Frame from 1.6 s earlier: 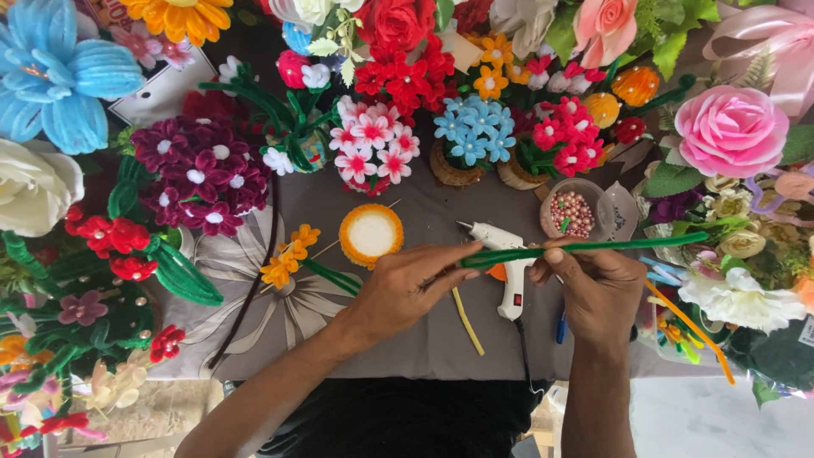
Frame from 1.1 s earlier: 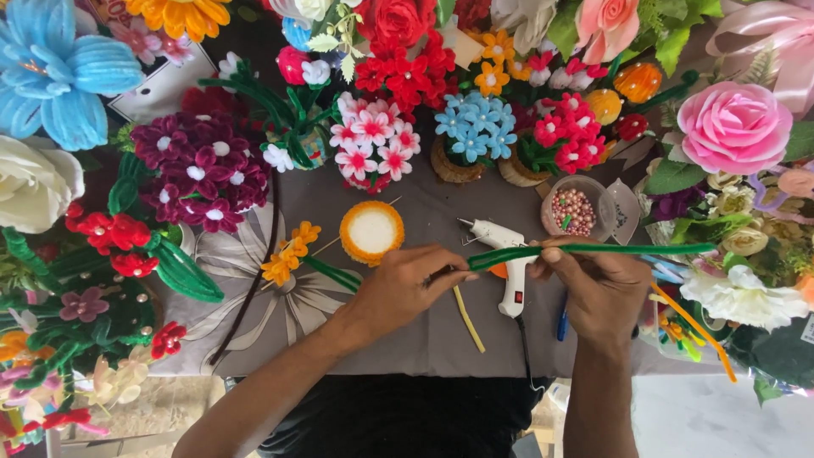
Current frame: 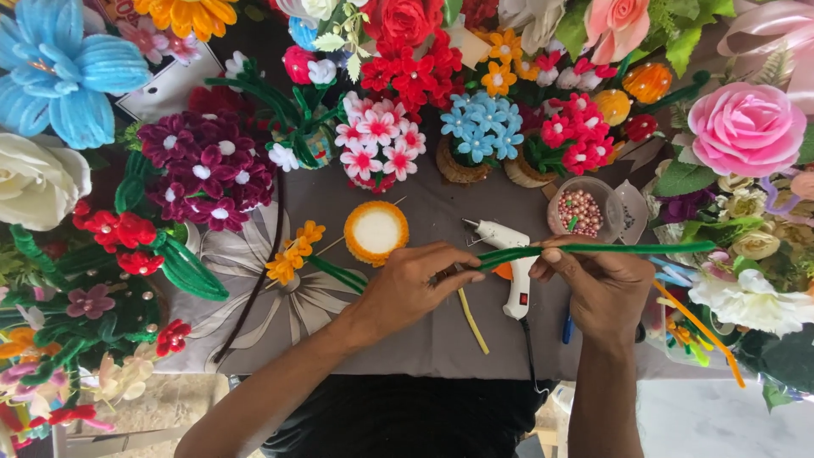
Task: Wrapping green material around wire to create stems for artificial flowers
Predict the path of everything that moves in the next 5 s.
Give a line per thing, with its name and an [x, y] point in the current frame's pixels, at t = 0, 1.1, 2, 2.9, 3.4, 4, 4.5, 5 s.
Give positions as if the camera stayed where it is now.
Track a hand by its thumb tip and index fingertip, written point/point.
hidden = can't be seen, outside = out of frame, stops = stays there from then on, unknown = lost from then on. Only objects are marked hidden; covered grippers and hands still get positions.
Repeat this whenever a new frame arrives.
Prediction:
green pipe cleaner: [595, 248] [592, 251] [593, 251] [594, 248] [593, 247] [582, 252] [512, 271] [502, 270]
left hand: [475, 273]/[480, 265] [473, 276]/[482, 237] [472, 281]/[483, 261] [471, 273]/[481, 258] [472, 272]/[483, 258] [485, 289]/[489, 265] [485, 291]/[488, 291] [485, 284]/[490, 280]
right hand: [547, 252]/[548, 246] [552, 254]/[553, 249] [553, 255]/[553, 249] [552, 251]/[554, 242] [552, 250]/[553, 241] [541, 259]/[544, 252] [502, 278]/[497, 271] [511, 261]/[507, 260]

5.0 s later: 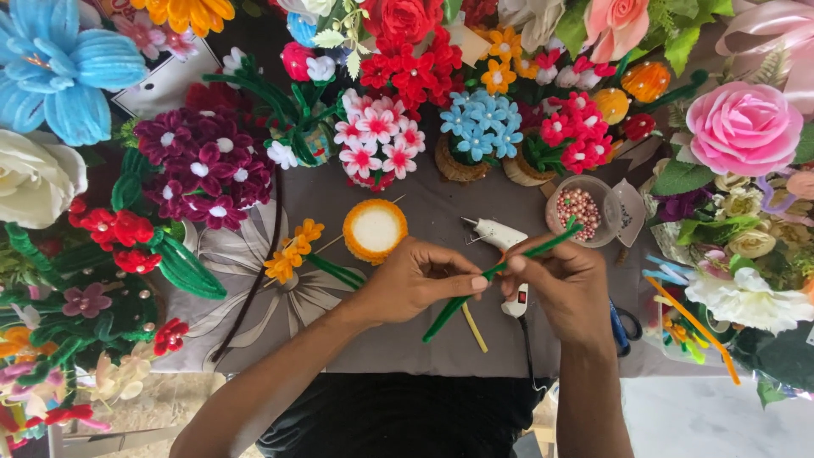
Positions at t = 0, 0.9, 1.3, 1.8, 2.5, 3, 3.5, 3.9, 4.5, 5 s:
green pipe cleaner: [501, 268] [474, 268] [466, 277] [458, 271] [460, 254] [468, 258] [468, 259] [469, 269] [466, 263] [474, 265]
left hand: [485, 282]/[489, 278] [474, 262]/[480, 257] [472, 253]/[478, 248] [465, 244]/[468, 243] [452, 233]/[461, 230] [462, 249]/[472, 227] [461, 247]/[471, 232] [458, 244]/[469, 230] [459, 246]/[469, 231] [463, 251]/[475, 235]
right hand: [510, 259]/[507, 258] [488, 300]/[485, 298] [472, 290]/[469, 294] [461, 285]/[453, 289] [460, 288]/[463, 288] [474, 292]/[481, 286] [476, 295]/[484, 289] [495, 293]/[475, 275] [468, 295]/[471, 278] [480, 298]/[483, 276]

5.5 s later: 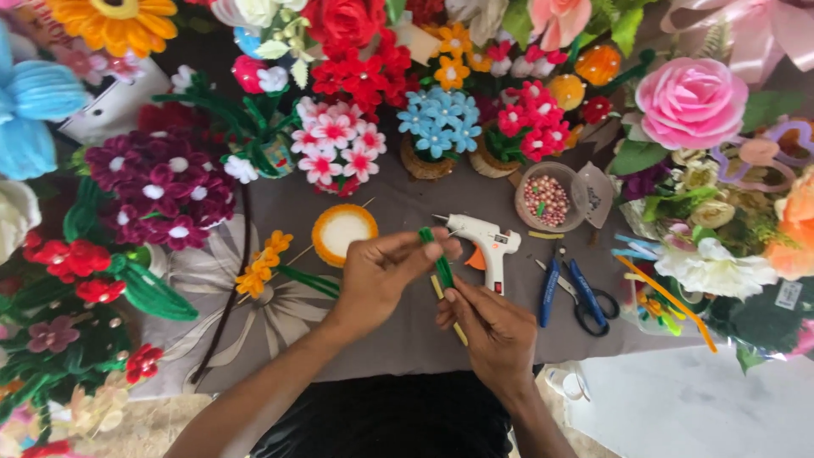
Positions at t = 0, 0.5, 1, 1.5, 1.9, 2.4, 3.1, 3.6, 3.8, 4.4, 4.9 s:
green pipe cleaner: [440, 262] [445, 268] [467, 263] [461, 274] [437, 271] [435, 273] [433, 274] [431, 277] [432, 274] [447, 265] [459, 271]
blue-handled wire cutters: [562, 279] [562, 279] [562, 279] [560, 284] [500, 317] [485, 305] [487, 303] [483, 302] [484, 303] [485, 303] [482, 316]
left hand: [438, 250]/[449, 233] [447, 251]/[458, 254] [461, 266]/[471, 273] [468, 268]/[472, 277] [446, 250]/[468, 258] [446, 257]/[458, 268] [443, 257]/[458, 268] [446, 259]/[455, 271] [446, 255]/[462, 253] [449, 262]/[458, 273] [458, 273]/[463, 278]
right hand: [449, 299]/[448, 276] [452, 306]/[448, 289] [539, 303]/[602, 280] [548, 303]/[588, 283] [533, 320]/[481, 319] [523, 307]/[469, 308] [526, 308]/[472, 311] [524, 306]/[472, 309] [520, 305]/[472, 311] [523, 306]/[475, 313] [499, 305]/[459, 333]

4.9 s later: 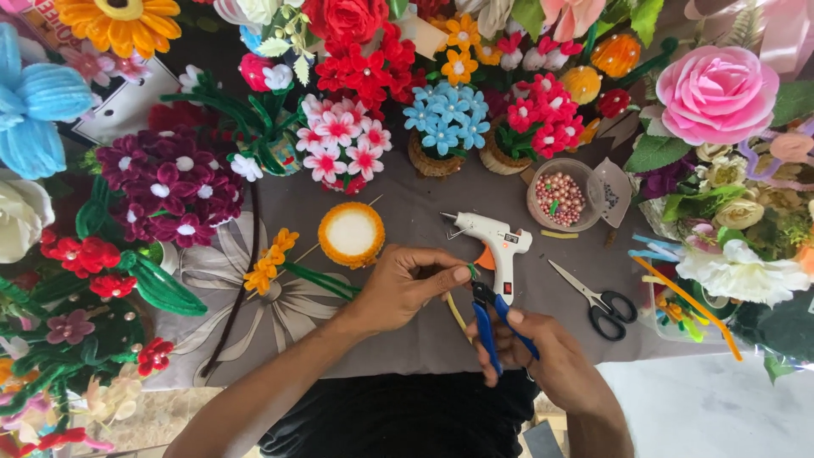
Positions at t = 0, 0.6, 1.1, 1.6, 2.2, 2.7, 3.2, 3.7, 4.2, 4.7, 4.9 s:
green pipe cleaner: [467, 271] [464, 263] [405, 245] [405, 237] [408, 242] [392, 199] [386, 203] [387, 203] [385, 213] [401, 203] [403, 203]
blue-handled wire cutters: [492, 317] [491, 309] [465, 252] [476, 226] [458, 207] [486, 179] [434, 214] [434, 217] [439, 223] stops
left hand: [465, 273]/[472, 278] [460, 260]/[469, 272] [403, 215]/[434, 216] [390, 217]/[418, 210] [418, 247]/[429, 245] [405, 197]/[415, 180] [403, 196]/[401, 169] [406, 193]/[398, 176] [409, 202]/[403, 185] [404, 199]/[411, 190] [404, 200]/[411, 193]
right hand: [509, 306]/[467, 333] [507, 295]/[470, 333] [424, 284]/[435, 261] [431, 263]/[445, 239] [439, 238]/[445, 226] [483, 177]/[455, 194] [449, 205]/[419, 234] [445, 209]/[418, 233] [449, 211]/[424, 242] [439, 213]/[438, 266] [436, 214]/[446, 271]

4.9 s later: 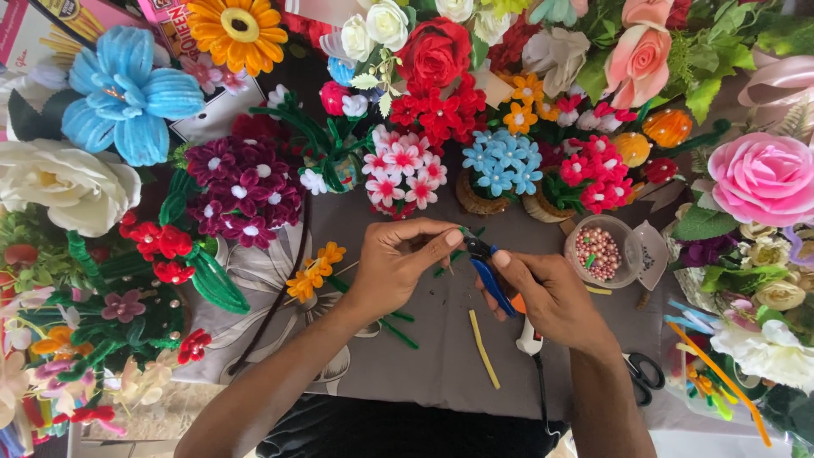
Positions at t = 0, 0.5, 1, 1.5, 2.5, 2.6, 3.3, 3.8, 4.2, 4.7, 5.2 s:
green pipe cleaner: [455, 237] [448, 225] [467, 294] [489, 288] [485, 286] stops
blue-handled wire cutters: [488, 265] [524, 284] [592, 333] [591, 317] [598, 336] stops
long orange pipe cleaner: [724, 378] [724, 378] [724, 378] [724, 378] [750, 349] [748, 350] [770, 350] stops
left hand: [457, 234]/[463, 229] [445, 229]/[455, 227] [497, 298]/[500, 291] [490, 294]/[486, 293] [479, 296]/[488, 281] [479, 295]/[489, 281] [483, 293]/[489, 284] [478, 296]/[486, 282] stops
right hand: [489, 252]/[489, 308] [545, 279]/[517, 306] [578, 340]/[602, 320] [571, 332]/[596, 299] [758, 392]/[759, 392] [746, 393]/[739, 386] [744, 363]/[746, 386] [813, 393]/[808, 396] outside [715, 381]/[737, 379] [763, 386]/[772, 412]

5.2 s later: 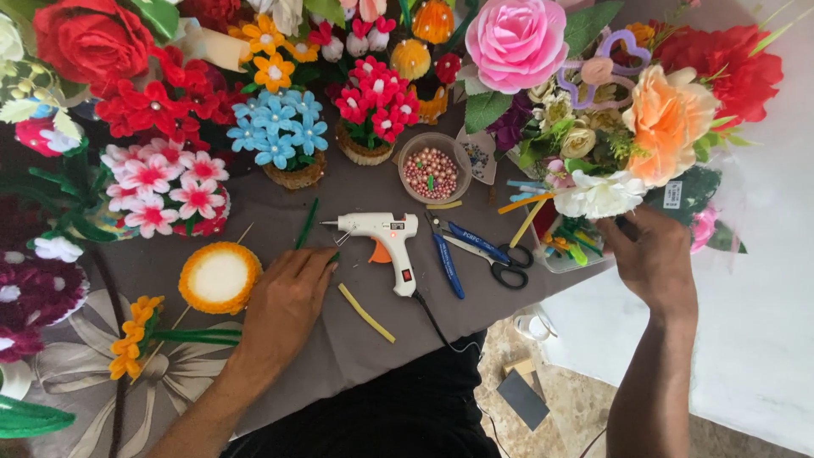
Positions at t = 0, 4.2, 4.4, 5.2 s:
green pipe cleaner: [334, 257] [255, 298] stops
bundle of green pipe cleaners: hidden hidden outside [199, 455]
right hand: [598, 223]/[610, 241] outside outside [223, 422]/[232, 422]

